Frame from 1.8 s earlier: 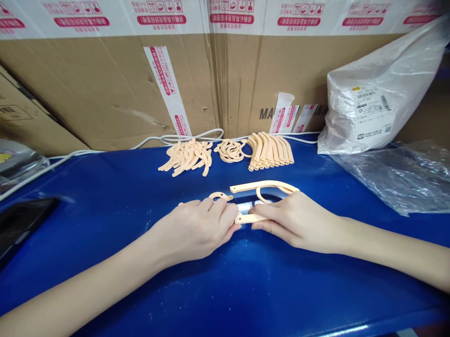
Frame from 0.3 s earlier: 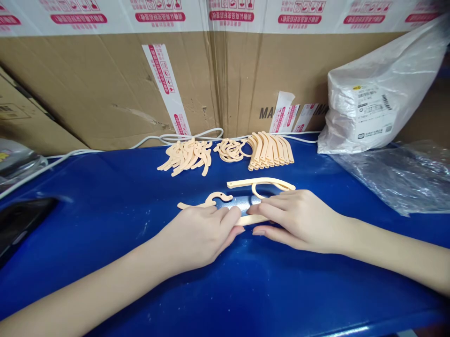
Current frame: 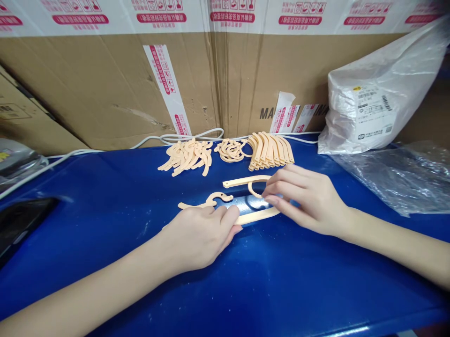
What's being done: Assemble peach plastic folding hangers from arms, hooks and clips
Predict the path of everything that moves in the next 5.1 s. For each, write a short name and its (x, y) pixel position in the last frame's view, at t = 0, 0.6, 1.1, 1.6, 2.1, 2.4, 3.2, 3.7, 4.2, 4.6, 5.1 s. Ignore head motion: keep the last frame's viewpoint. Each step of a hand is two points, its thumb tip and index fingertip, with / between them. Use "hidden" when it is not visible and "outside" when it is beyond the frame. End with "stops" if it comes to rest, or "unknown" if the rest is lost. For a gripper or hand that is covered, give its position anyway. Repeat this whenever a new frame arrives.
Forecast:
peach folding hanger with hook: (259, 195) (261, 199) (261, 200) (264, 197) (265, 194) (264, 194) (267, 195) (267, 193) (261, 194) (254, 199) (251, 202)
peach curved plastic clip: hidden (169, 221) (170, 215) (224, 183) (246, 194) (247, 197) (252, 201) (251, 220) (246, 207) (240, 201) (236, 199)
left hand: (240, 224)/(225, 226) (229, 225)/(223, 227) (227, 228)/(233, 219) (228, 228)/(240, 222) (227, 215)/(240, 213) (222, 221)/(237, 220) (237, 233)/(237, 228) (236, 234)/(251, 229) (229, 218)/(245, 212) (223, 206)/(234, 199) (221, 198)/(214, 203)
right hand: (268, 200)/(265, 200) (266, 188)/(264, 191) (266, 190)/(263, 192) (273, 186)/(262, 186) (274, 185)/(266, 185) (274, 184)/(266, 183) (272, 183)/(268, 180) (268, 185)/(266, 180) (269, 189)/(263, 186) (264, 202)/(257, 197) (263, 208)/(253, 201)

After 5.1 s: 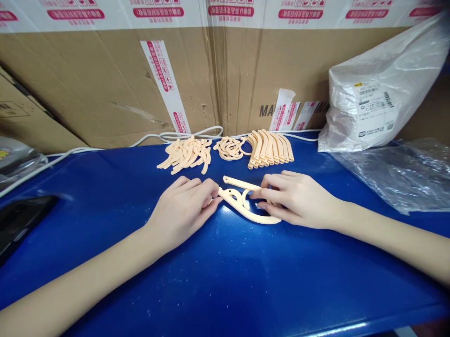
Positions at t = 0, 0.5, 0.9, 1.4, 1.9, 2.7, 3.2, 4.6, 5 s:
peach folding hanger with hook: (249, 200) (248, 205) (245, 211) (232, 230) (227, 224) (229, 222) (226, 207) (230, 211) (230, 211)
peach curved plastic clip: hidden hidden hidden hidden hidden (215, 184) (210, 180) (227, 191) (253, 195)
peach curved plastic clip: (234, 197) (233, 198) (229, 198) (230, 203) (237, 199) (245, 210) (237, 189) (225, 178) (225, 178)
left hand: (219, 196)/(212, 201) (220, 201)/(221, 201) (231, 211)/(218, 204) (224, 216)/(221, 206) (226, 207)/(228, 201) (208, 188)/(211, 191) (209, 187)/(204, 202) (230, 196)/(222, 206) (248, 232)/(239, 223)
right hand: (261, 205)/(251, 199) (260, 210)/(251, 205) (267, 210)/(252, 210) (259, 236)/(244, 231) (257, 236)/(256, 230) (256, 232)/(258, 226) (254, 222)/(251, 219) (258, 247)/(232, 204) (265, 215)/(244, 186)

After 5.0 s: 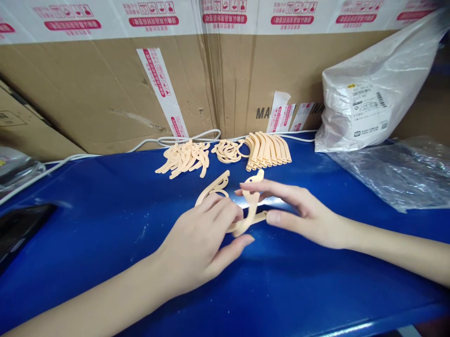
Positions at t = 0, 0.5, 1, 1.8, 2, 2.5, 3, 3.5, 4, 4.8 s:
peach folding hanger with hook: (225, 201) (230, 204) (229, 203) (231, 202) stops
peach curved plastic clip: (252, 198) (273, 185) (261, 189) (264, 198) (266, 192) (268, 192) (267, 191) stops
left hand: (248, 235)/(239, 227) (233, 224)/(232, 223) (235, 222)/(224, 227) (232, 217)/(236, 213) (232, 217)/(230, 220) (236, 219)/(227, 227) (233, 216)/(223, 225) (233, 218)/(224, 225) (234, 219)/(225, 225) (233, 219)/(232, 218)
right hand: (263, 219)/(242, 190) (265, 192)/(280, 190) (263, 197)/(262, 191) (264, 201)/(257, 202) (266, 195)/(259, 198) (264, 196)/(270, 211) (258, 199)/(266, 207) (257, 199)/(268, 207) (258, 200)/(267, 207) (261, 193)/(265, 208)

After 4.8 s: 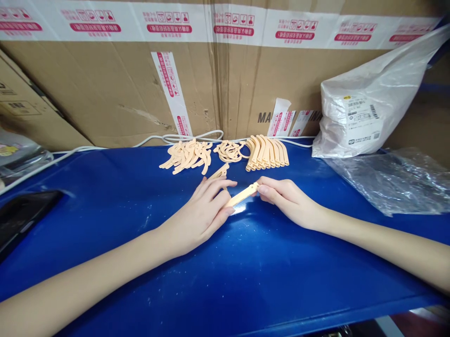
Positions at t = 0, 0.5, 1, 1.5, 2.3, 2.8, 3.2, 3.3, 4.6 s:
peach folding hanger with hook: (232, 192) (232, 194) (231, 196) (233, 196) (235, 197) (235, 199) (234, 201) (234, 201) (230, 204)
peach curved plastic clip: (260, 186) (265, 192) hidden hidden hidden hidden (268, 202) (268, 203) (269, 217)
peach curved plastic clip: (222, 174) (224, 176) (225, 177) (227, 177) (228, 178) (229, 179) (229, 180) (229, 180) (224, 175)
left hand: (231, 209)/(231, 210) (232, 210)/(231, 211) (231, 211)/(229, 215) (231, 211)/(231, 214) (233, 213)/(230, 217) (233, 214)/(233, 217) (234, 216)/(232, 219) (234, 216)/(232, 219) (228, 200)/(230, 203)
right hand: (258, 187)/(260, 201) (254, 195)/(263, 203) (253, 198)/(263, 204) (255, 200)/(263, 203) (257, 202)/(267, 197) (256, 204)/(269, 197) (257, 206)/(269, 200) (257, 207)/(269, 200) (263, 219)/(265, 216)

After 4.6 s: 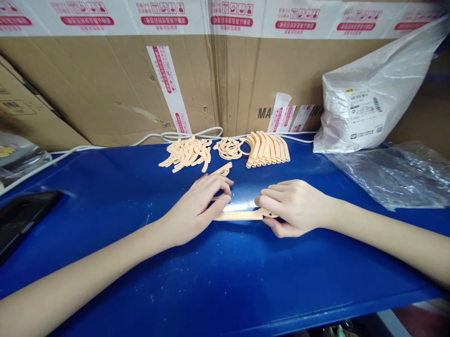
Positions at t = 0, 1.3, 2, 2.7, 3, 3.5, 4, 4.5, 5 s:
peach folding hanger with hook: (231, 201) (225, 206) (225, 202) (235, 207) (239, 206) (243, 207) (244, 196) (246, 193) (246, 197)
peach curved plastic clip: (270, 213) (237, 217) (245, 212) (252, 208) (249, 202) (231, 212) (230, 205) (230, 203) (234, 215)
peach curved plastic clip: (224, 172) (222, 170) (224, 174) (232, 188) (234, 190) (231, 199) (227, 190) stops
left hand: (228, 197)/(230, 200) (220, 191)/(220, 182) (223, 194)/(224, 187) (215, 193)/(228, 188) (219, 196)/(228, 187) (235, 226)/(238, 186) (234, 215)/(236, 184) (238, 217)/(235, 181) (242, 227)/(237, 184)
right hand: (265, 216)/(266, 212) (255, 255)/(252, 234) (263, 228)/(248, 227) (258, 205)/(259, 203) (255, 203)/(258, 201) (254, 225)/(257, 213) (260, 189)/(267, 197) (262, 186)/(265, 195) (261, 190)/(263, 198)

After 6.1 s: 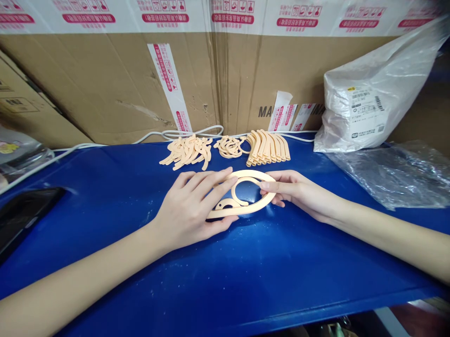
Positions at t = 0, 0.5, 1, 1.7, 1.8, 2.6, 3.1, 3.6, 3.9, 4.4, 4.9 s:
peach folding hanger with hook: (243, 193) (232, 182) (170, 186) (170, 183) (170, 183) (172, 180) stops
peach curved plastic clip: (226, 203) (215, 191) (153, 193) (156, 188) (156, 188) (158, 184) stops
peach curved plastic clip: hidden (216, 175) (155, 182) (159, 178) (159, 178) (162, 173) stops
left hand: (231, 211)/(239, 181) (220, 198)/(228, 154) (159, 200)/(170, 175) (161, 194)/(174, 173) (162, 193)/(175, 173) (163, 190)/(173, 166) (156, 187)/(164, 161) (205, 181)/(198, 136) (236, 201)/(239, 191) (233, 205)/(235, 194) (233, 205)/(235, 193)
right hand: (260, 188)/(262, 195) (262, 174)/(255, 190) (256, 198)/(248, 196) (253, 199)/(246, 196) (253, 199)/(246, 196) (255, 199)/(246, 196) (256, 200)/(247, 196) (257, 200)/(248, 196) (257, 200)/(249, 195) (256, 199)/(248, 196) (258, 192)/(249, 189)

